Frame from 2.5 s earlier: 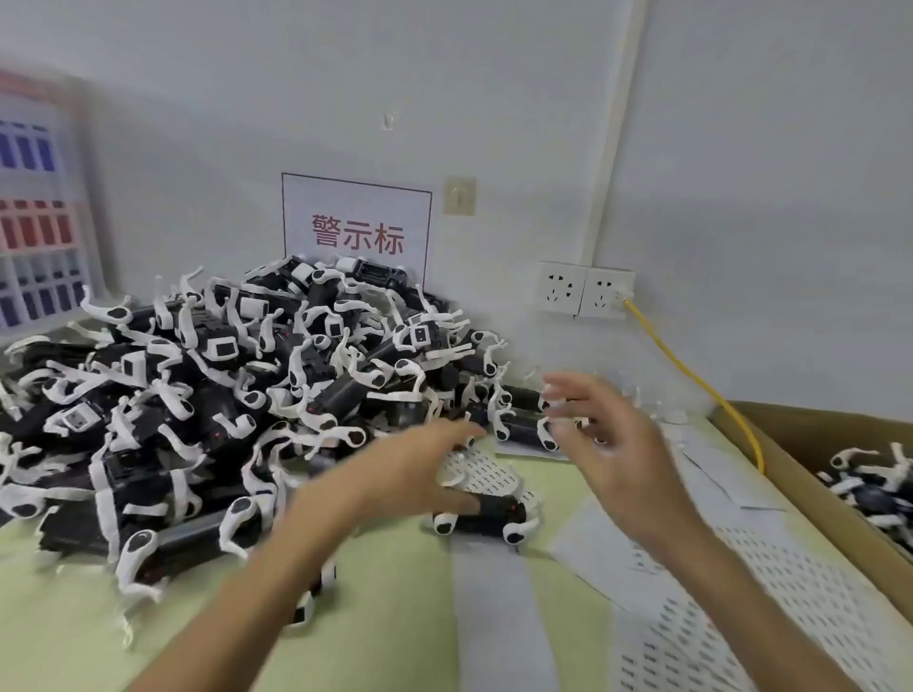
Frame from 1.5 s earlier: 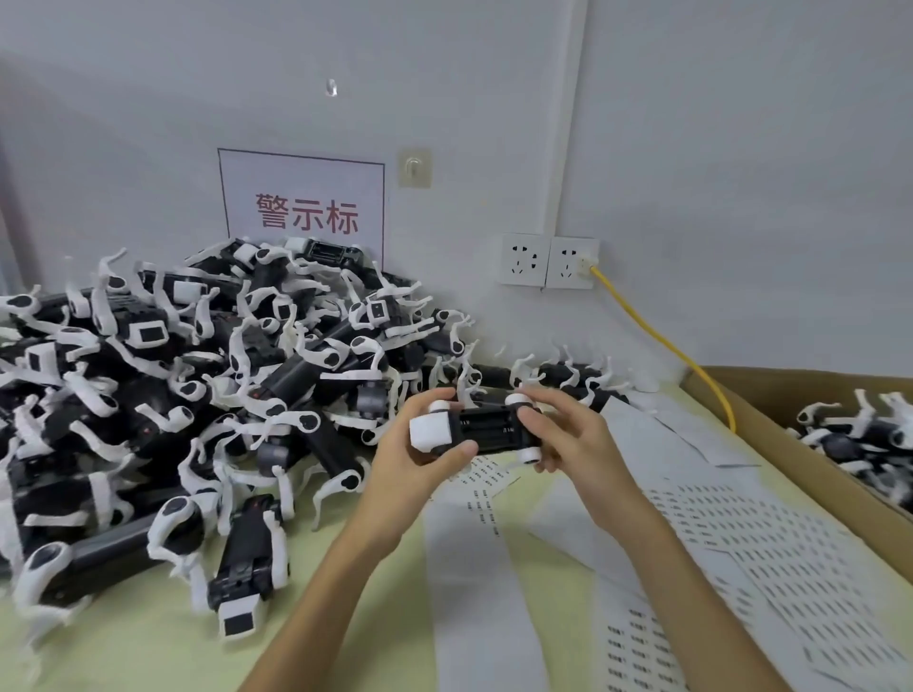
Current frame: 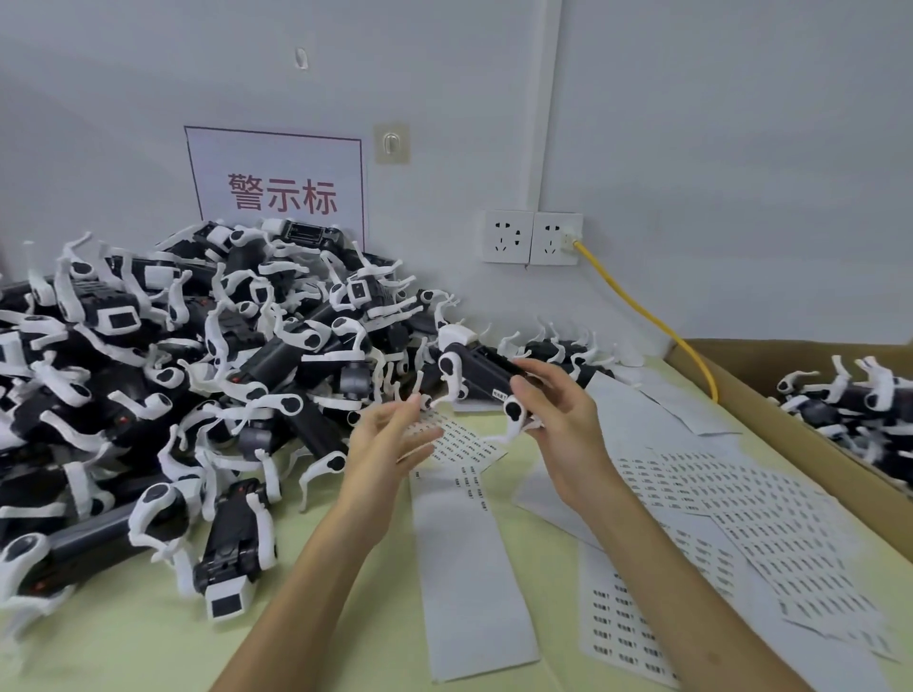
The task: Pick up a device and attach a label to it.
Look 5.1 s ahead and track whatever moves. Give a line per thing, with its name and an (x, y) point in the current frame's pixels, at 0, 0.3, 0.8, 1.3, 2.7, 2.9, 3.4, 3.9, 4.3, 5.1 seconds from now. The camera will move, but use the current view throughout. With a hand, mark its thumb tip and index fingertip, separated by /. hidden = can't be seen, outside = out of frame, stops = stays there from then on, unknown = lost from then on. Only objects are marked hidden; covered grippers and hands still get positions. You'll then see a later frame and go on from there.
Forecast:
black and white robot dog toy: (482, 375) (444, 388) (420, 417) (419, 431) hidden hidden hidden (460, 454) stops
long white label backing sheet: (469, 568) (469, 568) (469, 568) (482, 569) (472, 455) (472, 462) (481, 463) (501, 539) stops
small white printed label: hidden hidden hidden hidden hidden hidden (505, 377) (478, 398) (472, 408) (465, 400)
left hand: (416, 393)/(420, 402) (426, 394)/(450, 399) (413, 405)/(429, 432) (411, 415)/(423, 453) (459, 407)/(471, 405) (456, 412)/(473, 405) (469, 420)/(480, 406) (461, 406)/(471, 401) (461, 411)/(470, 407) (454, 404)/(465, 397)
right hand: (506, 383)/(509, 363) (470, 419)/(468, 383) (461, 492)/(463, 463) (468, 493)/(467, 469) (475, 400)/(482, 386) (480, 399)/(482, 389) (510, 378)/(507, 381) (481, 403)/(482, 366) (469, 412)/(468, 377) (466, 406)/(468, 395)

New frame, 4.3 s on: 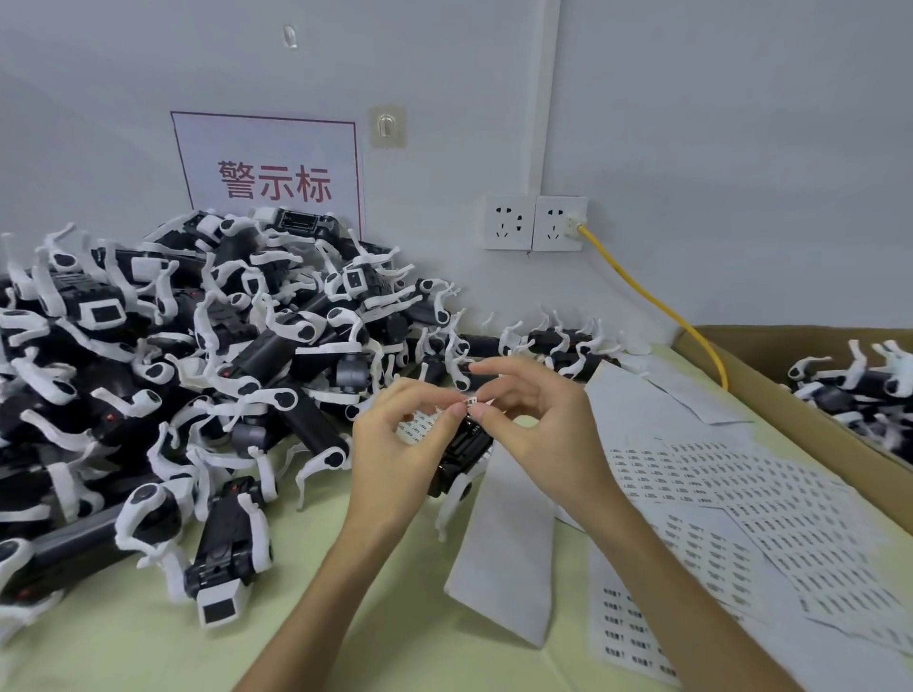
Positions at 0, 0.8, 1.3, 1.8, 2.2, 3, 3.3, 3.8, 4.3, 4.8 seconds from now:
black and white robot dog toy: (462, 451) (462, 451) (462, 451) (462, 451) (455, 446) (436, 395) (454, 377) (436, 387) (442, 383) (641, 345)
small white printed label: (474, 401) (466, 392) (477, 386) (499, 371) hidden hidden hidden (459, 409) hidden hidden
left hand: (462, 404)/(472, 400) (455, 397)/(466, 389) (465, 410)/(480, 383) (433, 399)/(452, 365) (432, 427)/(452, 445) (436, 408)/(444, 396) (434, 384)/(457, 394) (447, 396)/(462, 374) (462, 396)/(463, 411) (440, 434)/(464, 429)
right hand: (471, 405)/(469, 368) (468, 398)/(470, 387) (479, 387)/(475, 385) (493, 378)/(490, 380) (493, 408)/(498, 381) (424, 454)/(466, 361) (463, 412)/(516, 338) (474, 409)/(491, 347) (458, 409)/(490, 355) (647, 329)/(625, 347)

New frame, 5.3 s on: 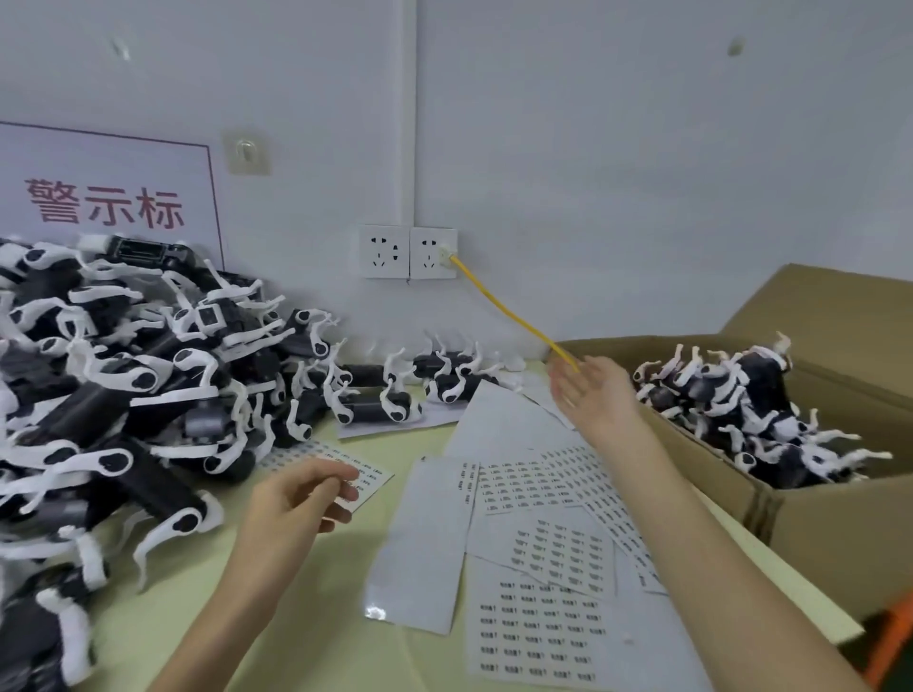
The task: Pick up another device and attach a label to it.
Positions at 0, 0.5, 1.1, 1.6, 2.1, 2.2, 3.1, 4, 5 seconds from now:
black and white robot dog toy: hidden (238, 366) (209, 373) (368, 356) (263, 415) (267, 417) (360, 457) (293, 430) (266, 415)
small white printed label: hidden hidden hidden hidden hidden hidden hidden (380, 380) (287, 431)
left hand: (328, 483)/(354, 479) (304, 489)/(320, 471) (214, 421)/(177, 396) (275, 437)/(300, 425) (230, 420)/(285, 401) (238, 419)/(287, 412) (341, 456)/(369, 456) (288, 438)/(314, 425) (260, 426)/(299, 423)
right hand: (579, 361)/(568, 355) (231, 403)/(277, 334) (259, 361)/(265, 319) (406, 369)/(423, 331) (309, 466)/(338, 396) (309, 470)/(339, 401) (353, 435)/(363, 397) (381, 415)/(375, 391) (318, 474)/(276, 443)

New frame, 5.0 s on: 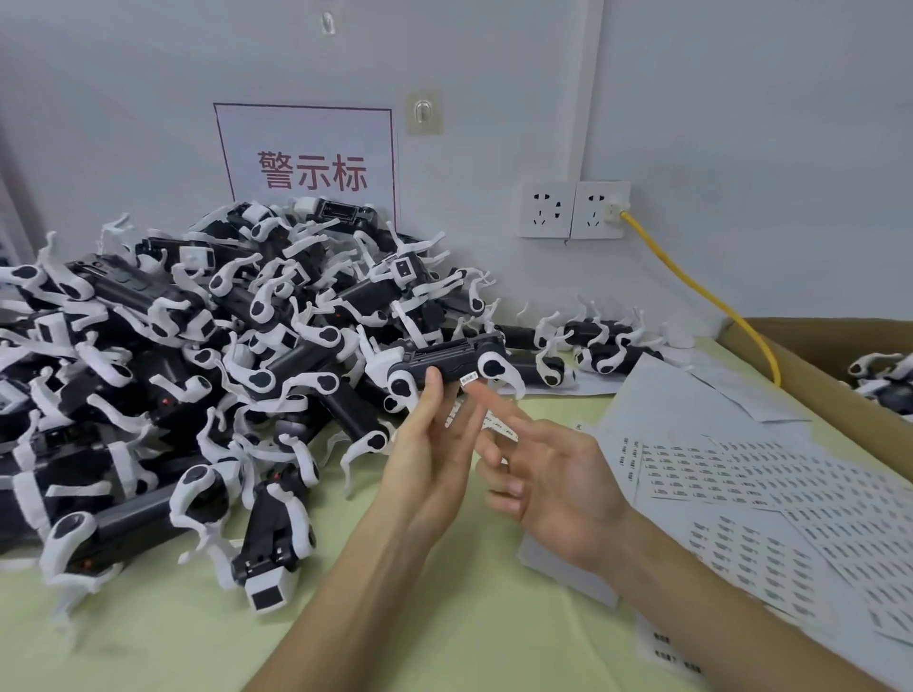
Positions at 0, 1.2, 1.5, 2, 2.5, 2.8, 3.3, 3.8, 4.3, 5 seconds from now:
black and white robot dog toy: (445, 361) (451, 365) (451, 365) (450, 368) (453, 368) (448, 370) (443, 371) (426, 370) (453, 376) (500, 383)
small white printed label: (469, 378) (474, 377) (475, 377) (475, 377) (477, 377) (476, 380) (466, 381) (448, 376) (476, 380) (517, 385)
left hand: (442, 371)/(471, 373) (468, 383)/(490, 393) (472, 385)/(488, 397) (473, 380)/(466, 407) (475, 379)/(491, 398) (473, 384)/(463, 403) (462, 385)/(459, 406) (443, 380)/(438, 395) (476, 388)/(479, 394) (486, 403)/(501, 416)
right hand: (498, 423)/(457, 388) (498, 423)/(463, 387) (500, 424)/(462, 389) (494, 430)/(461, 389) (495, 427)/(463, 387) (493, 430)/(460, 390) (493, 430)/(452, 393) (505, 429)/(466, 409) (507, 392)/(501, 366) (534, 371)/(528, 381)

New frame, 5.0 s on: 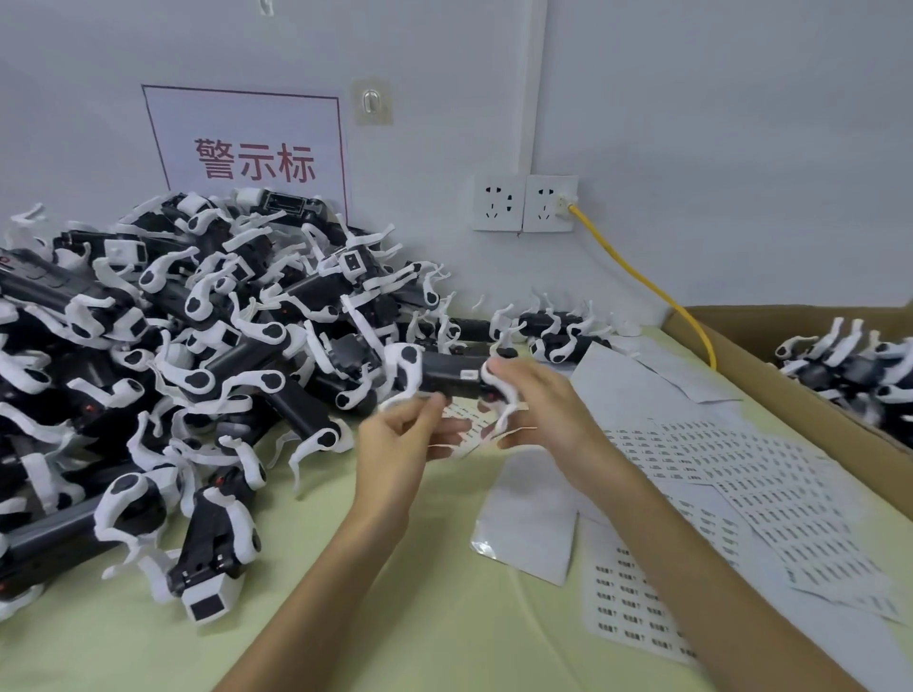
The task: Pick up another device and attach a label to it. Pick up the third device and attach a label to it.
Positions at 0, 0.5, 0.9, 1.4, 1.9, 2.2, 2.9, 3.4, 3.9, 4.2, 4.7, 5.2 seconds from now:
black and white robot dog toy: (451, 374) outside hidden hidden hidden hidden hidden hidden hidden hidden hidden hidden
black and white robot dog toy: (349, 357) (349, 357) (349, 357) (348, 347) (452, 340) (521, 375) (488, 383) (497, 398) (439, 365) (437, 370) (434, 375) (457, 384)
long white label backing sheet: (529, 507) (529, 507) (529, 507) (529, 507) (529, 507) (529, 507) (529, 507) (529, 507) (529, 507) (525, 498) (521, 499) (519, 488)
left hand: (439, 394)/(454, 407) (458, 411)/(478, 420) (418, 388)/(415, 371) (358, 348)/(346, 332) (410, 339)/(414, 339) (493, 413)/(496, 379) (452, 362)/(485, 366) (484, 389)/(509, 385) (431, 353)/(460, 365) (440, 354)/(446, 356) (427, 356)/(459, 355) (444, 357)/(476, 371)
right hand: (483, 361)/(480, 371) (840, 347)/(786, 331) (588, 351)/(574, 341) (525, 393)/(510, 397) (504, 363)/(491, 372) (547, 342)/(514, 355) (487, 376)/(489, 327) (498, 369)/(503, 357) (525, 380)/(526, 362) (537, 448)/(549, 414) (511, 437)/(507, 384) (496, 404)/(516, 351)

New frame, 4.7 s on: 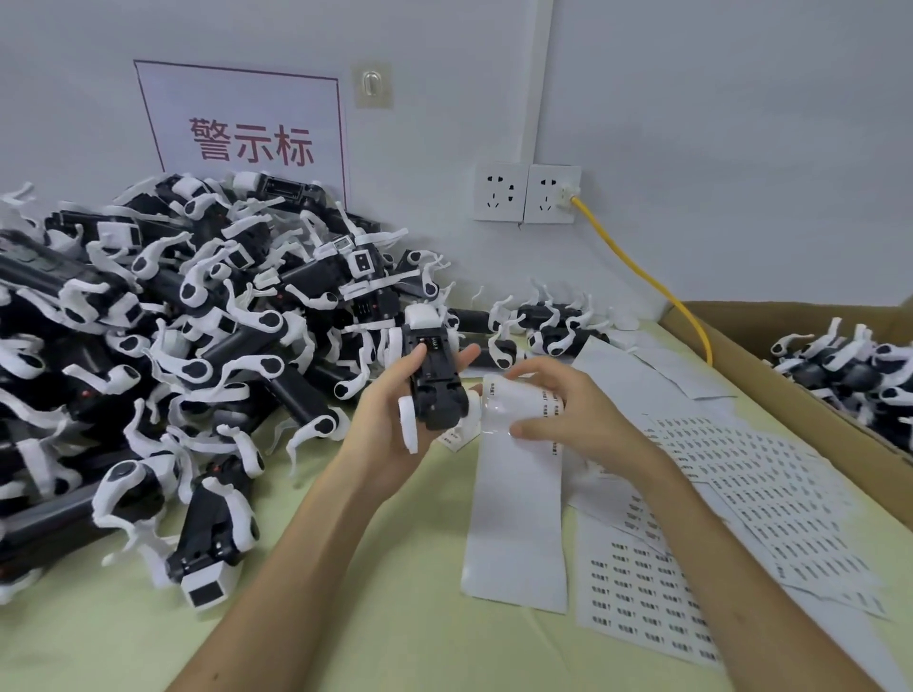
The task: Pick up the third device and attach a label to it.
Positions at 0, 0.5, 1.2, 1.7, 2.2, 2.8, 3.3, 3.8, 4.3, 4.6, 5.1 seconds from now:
black and white robot dog toy: (432, 370) (455, 377) (462, 376) (468, 383) (470, 387) (474, 388) (481, 396) (464, 385) (485, 402) (490, 413) (457, 392)
long white label backing sheet: (516, 494) (516, 483) (526, 484) (518, 483) (518, 482) (523, 483) (521, 487) (522, 480) (545, 494) (547, 502) (531, 488)
small white printed label: hidden hidden hidden hidden hidden hidden hidden hidden (509, 376) (536, 346) (532, 342)
left hand: (425, 349)/(457, 348) (442, 351)/(474, 364) (449, 349)/(476, 362) (455, 357)/(475, 365) (465, 369)/(480, 370) (467, 370)/(480, 369) (474, 377)/(486, 371) (457, 365)/(470, 364) (479, 385)/(491, 381) (494, 397)/(497, 382) (455, 364)/(464, 369)
right hand: (507, 430)/(504, 378) (493, 397)/(515, 346) (505, 393)/(504, 366) (496, 390)/(486, 363) (507, 381)/(492, 386) (507, 392)/(507, 388) (513, 376)/(509, 386) (502, 389)/(498, 369) (516, 378)/(515, 380) (551, 351)/(545, 355) (538, 375)/(531, 352)

